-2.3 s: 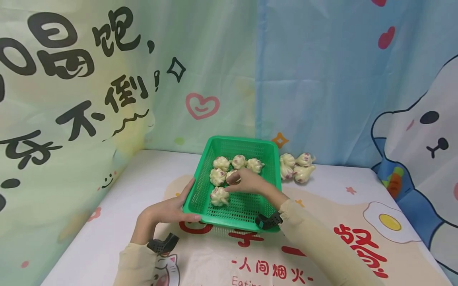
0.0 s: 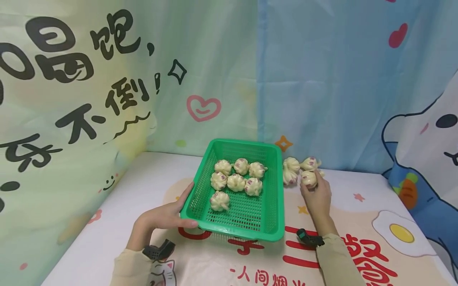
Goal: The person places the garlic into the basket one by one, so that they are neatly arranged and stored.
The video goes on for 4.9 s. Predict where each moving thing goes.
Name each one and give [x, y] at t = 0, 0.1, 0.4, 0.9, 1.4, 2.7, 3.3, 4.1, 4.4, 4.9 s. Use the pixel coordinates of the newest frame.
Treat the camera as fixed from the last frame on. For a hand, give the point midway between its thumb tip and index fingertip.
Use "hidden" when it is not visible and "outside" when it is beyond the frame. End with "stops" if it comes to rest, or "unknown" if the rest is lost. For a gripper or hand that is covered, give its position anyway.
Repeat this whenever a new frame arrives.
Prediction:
garlic bulb: [309, 178] [310, 179] [313, 180] [315, 180] [317, 181] [314, 175] [310, 168] [297, 164] [290, 165] [279, 168]
right hand: [312, 176] [313, 176] [317, 176] [325, 175] [322, 176] [320, 171] [320, 165] [308, 161] [302, 162] [289, 166]

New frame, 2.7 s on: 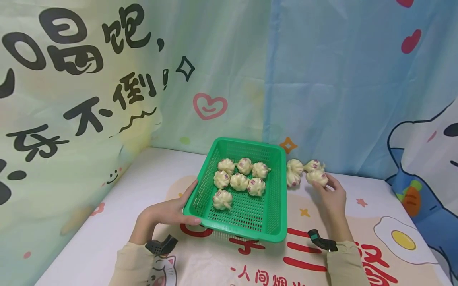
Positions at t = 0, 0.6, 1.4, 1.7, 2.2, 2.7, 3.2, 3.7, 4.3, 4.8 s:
garlic bulb: [317, 178] [314, 170] [302, 167] [295, 167] [284, 170] [270, 175] [260, 181] [253, 185] [251, 188] [249, 193]
right hand: [324, 174] [324, 168] [313, 164] [306, 164] [293, 167] [278, 174] [268, 177] [262, 183] [259, 186] [257, 192]

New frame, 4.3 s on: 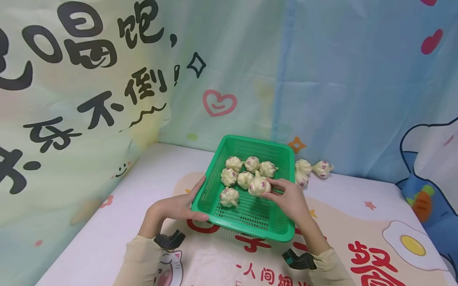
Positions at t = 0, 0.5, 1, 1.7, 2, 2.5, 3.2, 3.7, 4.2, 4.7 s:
garlic bulb: [259, 187] [257, 192] [255, 197] [252, 199] [250, 198] [246, 198] stops
right hand: [267, 185] [264, 191] [262, 194] [259, 194] [258, 192] [254, 194] [254, 197] [252, 195] stops

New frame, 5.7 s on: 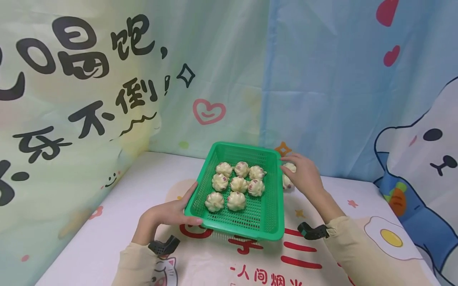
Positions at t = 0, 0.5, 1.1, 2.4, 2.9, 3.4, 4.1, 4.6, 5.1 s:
garlic bulb: [287, 183] [287, 183] [287, 183] [287, 183] [287, 184] [287, 185] [288, 187] [290, 189] [293, 191]
right hand: [285, 164] [294, 179] [289, 182] [289, 181] [291, 184] [291, 185] [294, 188] [296, 189] [298, 191]

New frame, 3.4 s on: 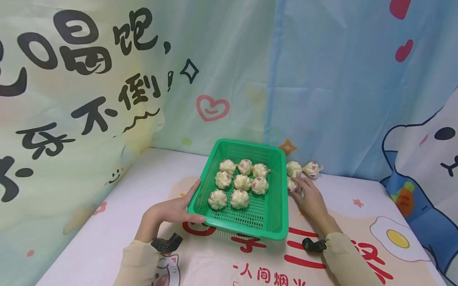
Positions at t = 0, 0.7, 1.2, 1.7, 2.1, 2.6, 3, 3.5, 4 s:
garlic bulb: [292, 184] [293, 186] [295, 188] [298, 190] [298, 191] [299, 193] [299, 193] [299, 191] [298, 188]
right hand: [296, 184] [299, 187] [301, 188] [303, 190] [304, 191] [305, 194] [305, 193] [305, 191] [305, 187]

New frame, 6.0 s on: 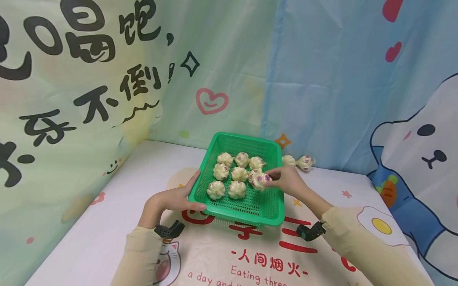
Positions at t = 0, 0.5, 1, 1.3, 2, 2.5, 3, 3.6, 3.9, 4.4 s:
garlic bulb: [261, 181] [259, 188] [255, 194] stops
right hand: [269, 178] [265, 183] [264, 191] [263, 190] [262, 188] [261, 187] [262, 185] [255, 180] [256, 175] [287, 162]

